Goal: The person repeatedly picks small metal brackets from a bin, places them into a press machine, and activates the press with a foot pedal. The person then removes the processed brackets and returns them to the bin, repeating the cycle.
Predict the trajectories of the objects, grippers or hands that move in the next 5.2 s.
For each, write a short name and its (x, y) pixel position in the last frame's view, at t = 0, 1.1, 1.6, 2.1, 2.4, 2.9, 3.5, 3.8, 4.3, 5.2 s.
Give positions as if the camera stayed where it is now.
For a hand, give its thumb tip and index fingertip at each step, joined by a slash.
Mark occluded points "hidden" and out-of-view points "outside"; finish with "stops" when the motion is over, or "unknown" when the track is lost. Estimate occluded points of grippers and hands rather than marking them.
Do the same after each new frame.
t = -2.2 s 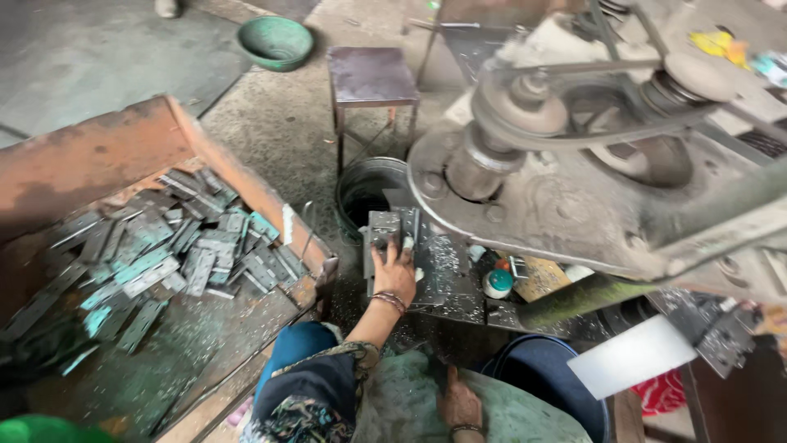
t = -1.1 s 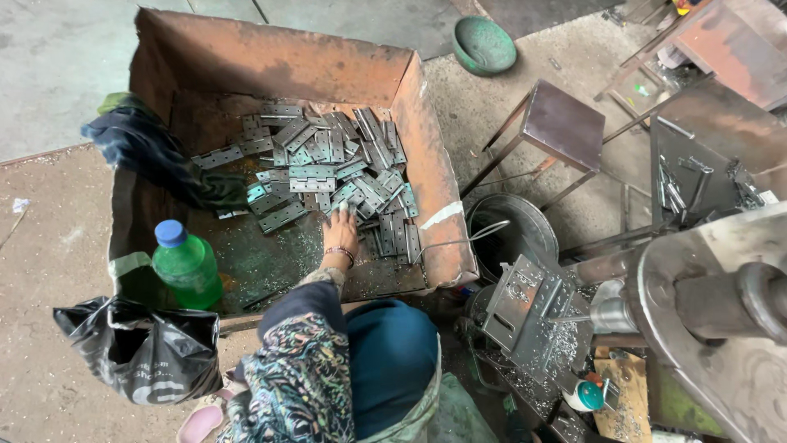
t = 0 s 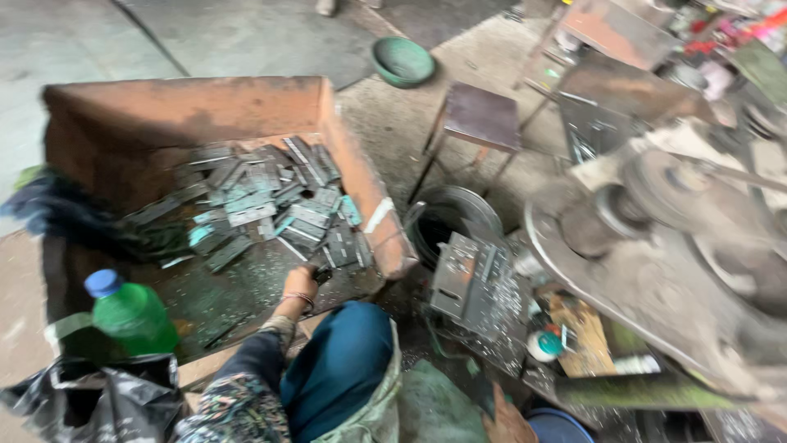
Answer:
dark green press lever handle: hidden (483, 394) (466, 405) (478, 398) (470, 402) (468, 403) (473, 401) (464, 405) (464, 406) (481, 394)
steel hinge with holes: (489, 265) (489, 265) (491, 254) (491, 246) (493, 242) (494, 241) hidden hidden hidden hidden
steel hinge with holes: (317, 273) (479, 303) (480, 290) (484, 284) (484, 276) (487, 273) (486, 272) (487, 269) (490, 264) (480, 312)
left hand: (317, 273)/(323, 264) (472, 345)/(475, 331) (477, 323)/(478, 313) (469, 312)/(469, 300) (470, 306)/(472, 293) (467, 305)/(473, 290) (475, 294)/(473, 279) (469, 303)/(473, 285) (475, 294)/(475, 277) (458, 345)/(467, 328)
right hand: (479, 406)/(495, 371) (478, 419)/(495, 382) (458, 424)/(481, 395) (467, 426)/(487, 397) (464, 423)/(487, 397) (464, 420)/(487, 397) (463, 425)/(485, 399) (459, 421)/(483, 399) (458, 424)/(483, 400) (475, 416)/(496, 389)

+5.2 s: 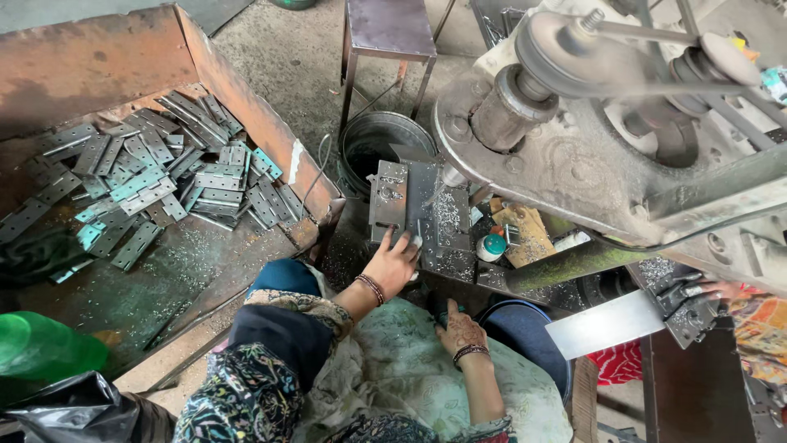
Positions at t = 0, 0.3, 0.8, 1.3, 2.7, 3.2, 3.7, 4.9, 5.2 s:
dark green press lever handle: (438, 308) (439, 307) (454, 327) hidden (436, 326) (449, 328) (448, 324) (431, 328) (450, 319)
steel hinge with holes: (421, 234) (423, 230) (443, 233) (422, 232) (421, 207) (421, 189) stops
left hand: (407, 271)/(412, 252) (409, 268)/(410, 253) (424, 234)/(425, 227) (401, 225)/(404, 204) (412, 231)/(409, 217) (416, 216)/(408, 205) (416, 235)/(408, 226) (415, 223)/(413, 204) (315, 198)/(311, 179)
right hand: (437, 328)/(452, 299) (437, 320)/(450, 295) (463, 264)/(477, 248) (432, 265)/(429, 250) (440, 356)/(456, 327) (443, 353)/(456, 325) (448, 349)/(460, 319) (431, 353)/(444, 323) (453, 344)/(466, 313)

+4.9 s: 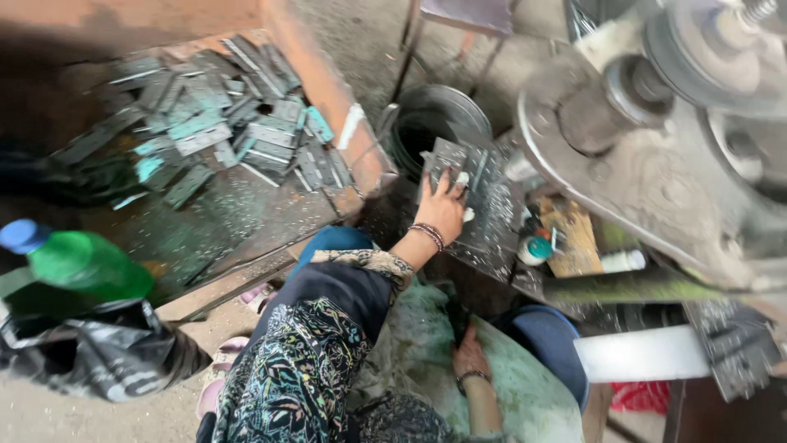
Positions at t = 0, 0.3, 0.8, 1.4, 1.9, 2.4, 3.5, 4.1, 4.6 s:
dark green press lever handle: (457, 320) (472, 319) (483, 305) (491, 309) (505, 321) (527, 324) (477, 316) stops
steel hinge with holes: (480, 172) (478, 177) (478, 177) (478, 177) (478, 177) (478, 177) (479, 166) (486, 148) hidden
steel hinge with holes: hidden hidden hidden (312, 156) (340, 148) (473, 220) (468, 206) (472, 191) (475, 179)
left hand: (464, 213)/(465, 192) (366, 169)/(366, 149) (326, 170)/(323, 143) (327, 177)/(315, 140) (349, 160)/(353, 131) (460, 252)/(484, 245) (457, 236)/(451, 224) (459, 220)/(458, 204) (458, 211)/(457, 196)
right hand: (453, 344)/(471, 318) (478, 340)/(497, 313) (479, 330)/(496, 302) (470, 314)/(484, 291) (465, 319)/(475, 295) (479, 332)/(492, 306) (463, 347)/(474, 320) stops

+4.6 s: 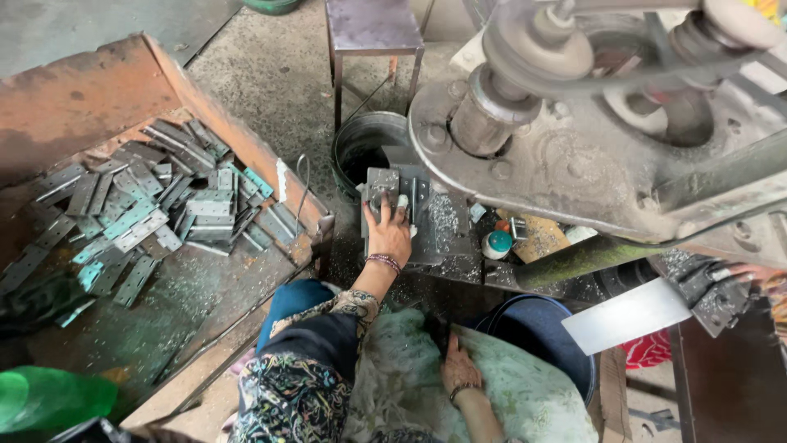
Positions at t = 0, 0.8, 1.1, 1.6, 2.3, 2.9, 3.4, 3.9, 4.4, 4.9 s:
steel hinge with holes: (413, 197) (417, 193) (419, 212) (421, 239) (443, 240) (421, 235) (416, 221) (416, 206) (415, 192) (415, 190)
left hand: (405, 232)/(402, 217) (410, 227)/(405, 211) (414, 256)/(407, 232) (408, 270)/(410, 253) (404, 248)/(408, 223) (417, 261)/(410, 246) (412, 250)/(407, 244) (409, 241)/(407, 228) (407, 228)/(404, 217) (408, 236)/(406, 223)
right hand: (449, 359)/(457, 327) (448, 361)/(458, 326) (458, 353)/(466, 316) (459, 344)/(472, 314) (459, 261)/(471, 251) (450, 323)/(458, 293) (448, 361)/(458, 329) (447, 364)/(463, 337) (453, 363)/(462, 335) (453, 361)/(462, 328)

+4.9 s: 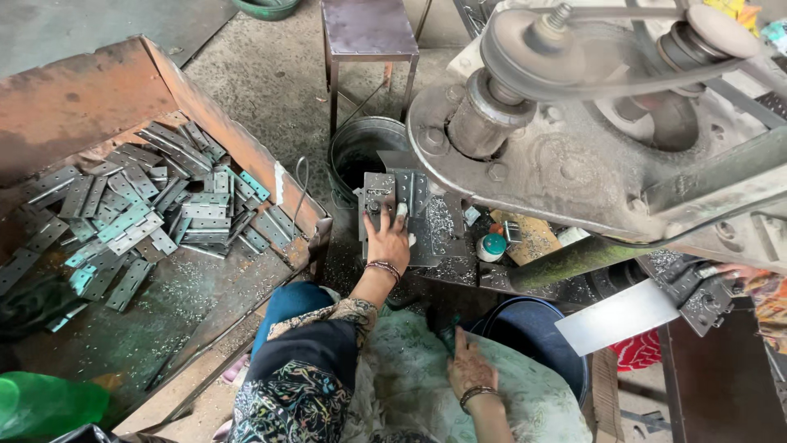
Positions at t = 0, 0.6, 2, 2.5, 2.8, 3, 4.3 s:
steel hinge with holes: hidden hidden (202, 227) (222, 239) (254, 225) (362, 213) (411, 230)
left hand: (405, 238)/(403, 226) (405, 236)/(403, 220) (217, 224)/(205, 210) (231, 252)/(230, 244) (262, 240)/(263, 217) (341, 234)/(355, 213) (405, 259)/(426, 239)
right hand: (449, 362)/(458, 330) (452, 363)/(458, 331) (460, 336)/(465, 301) (456, 332)/(465, 298) (456, 343)/(465, 310) (454, 346)/(463, 314) (453, 350)/(461, 315)

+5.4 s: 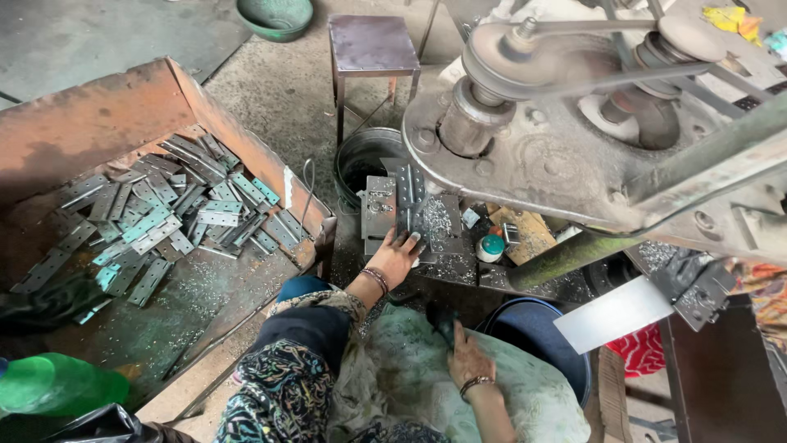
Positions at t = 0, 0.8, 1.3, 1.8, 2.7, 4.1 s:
steel hinge with holes: (411, 224) (418, 248) (427, 244) (414, 231) (408, 215) (411, 213)
left hand: (408, 260)/(419, 243) (398, 259)/(409, 246) (402, 253)/(408, 238) (408, 252)/(412, 239) (406, 246)/(401, 245) (403, 249)/(401, 240)
right hand: (450, 352)/(458, 321) (440, 286)/(451, 252) (428, 252)/(440, 242) (438, 261)/(447, 240) (449, 356)/(464, 333) (443, 360)/(459, 335)

